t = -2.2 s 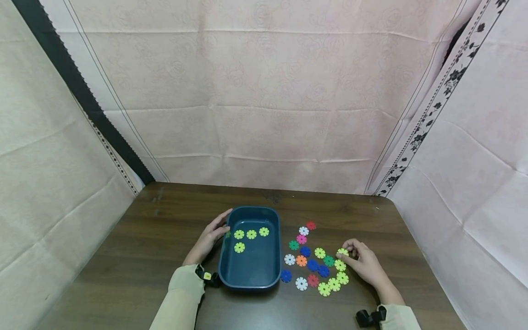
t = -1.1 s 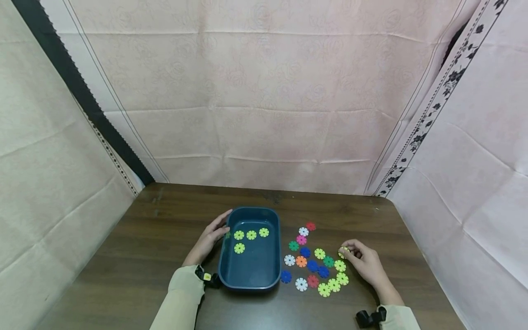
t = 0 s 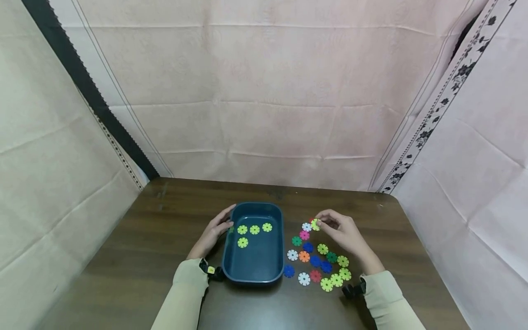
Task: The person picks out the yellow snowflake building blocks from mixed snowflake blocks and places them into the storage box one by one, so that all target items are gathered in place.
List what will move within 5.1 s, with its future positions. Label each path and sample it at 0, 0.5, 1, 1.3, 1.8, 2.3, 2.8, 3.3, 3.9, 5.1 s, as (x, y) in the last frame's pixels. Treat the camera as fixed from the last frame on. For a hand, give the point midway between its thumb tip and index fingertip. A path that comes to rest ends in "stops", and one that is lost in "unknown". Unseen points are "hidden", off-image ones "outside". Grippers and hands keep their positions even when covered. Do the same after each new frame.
yellow snowflake block: (315, 225) (285, 219) (262, 233) (254, 241) (254, 246) stops
right hand: (316, 222) (285, 217) (260, 230) (251, 238) (249, 235) (252, 229) (257, 228) (263, 229) (275, 227) (337, 238)

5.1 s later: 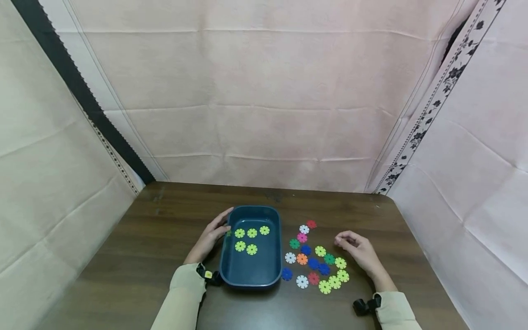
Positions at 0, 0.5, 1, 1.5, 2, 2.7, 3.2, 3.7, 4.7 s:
yellow snowflake block: (320, 251) (319, 250) (320, 250) (323, 249) (324, 246) (325, 245) (325, 246) (325, 244) (295, 228)
right hand: (334, 239) (319, 249) (319, 250) (320, 250) (323, 247) (322, 247) (322, 247) (323, 245) (293, 229)

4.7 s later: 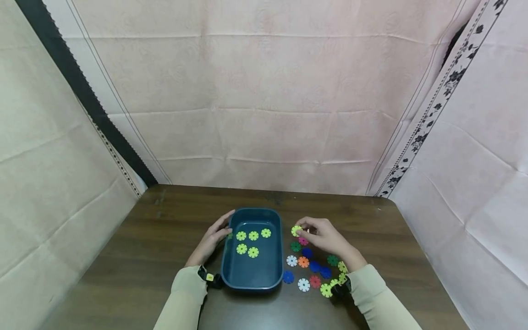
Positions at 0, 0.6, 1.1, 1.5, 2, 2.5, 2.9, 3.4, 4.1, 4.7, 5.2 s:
yellow snowflake block: (296, 230) (271, 229) (265, 240) (268, 247) stops
right hand: (295, 232) (269, 229) (261, 238) (261, 245) (259, 244) (254, 240) (254, 236) (257, 235) (264, 236) (282, 234) (302, 238)

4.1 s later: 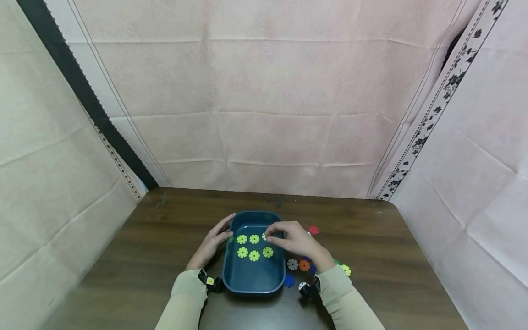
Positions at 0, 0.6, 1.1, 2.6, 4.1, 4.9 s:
yellow snowflake block: (345, 270) (345, 270) (345, 270) (341, 258) (340, 245) (338, 243)
right hand: (265, 238) (283, 237) (303, 241) (341, 257) (338, 242) (337, 241)

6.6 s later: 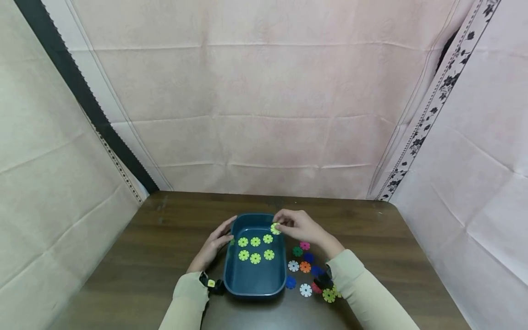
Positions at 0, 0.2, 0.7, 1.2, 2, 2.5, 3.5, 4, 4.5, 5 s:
yellow snowflake block: (276, 228) (258, 233) (244, 264) (243, 270) stops
yellow snowflake block: (347, 283) (347, 283) (347, 283) (347, 283) (347, 283) (347, 283) (347, 283) (346, 282) (347, 273) (348, 270)
right hand: (273, 226) (255, 230) (239, 260) (239, 263) (254, 247) (277, 240) (347, 259) (347, 275) (348, 271) (347, 270)

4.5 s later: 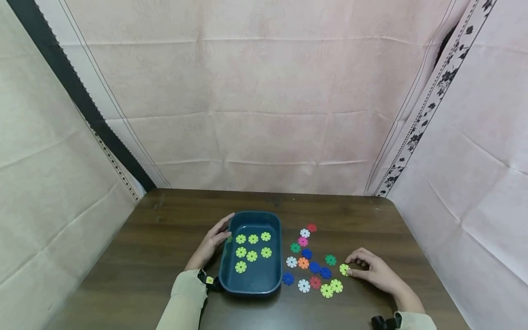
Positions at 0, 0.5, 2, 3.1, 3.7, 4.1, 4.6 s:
yellow snowflake block: (345, 270) (345, 266) (323, 242) (257, 262) stops
right hand: (345, 267) (344, 266) (324, 239) (253, 258) (250, 253) (251, 245) (256, 243)

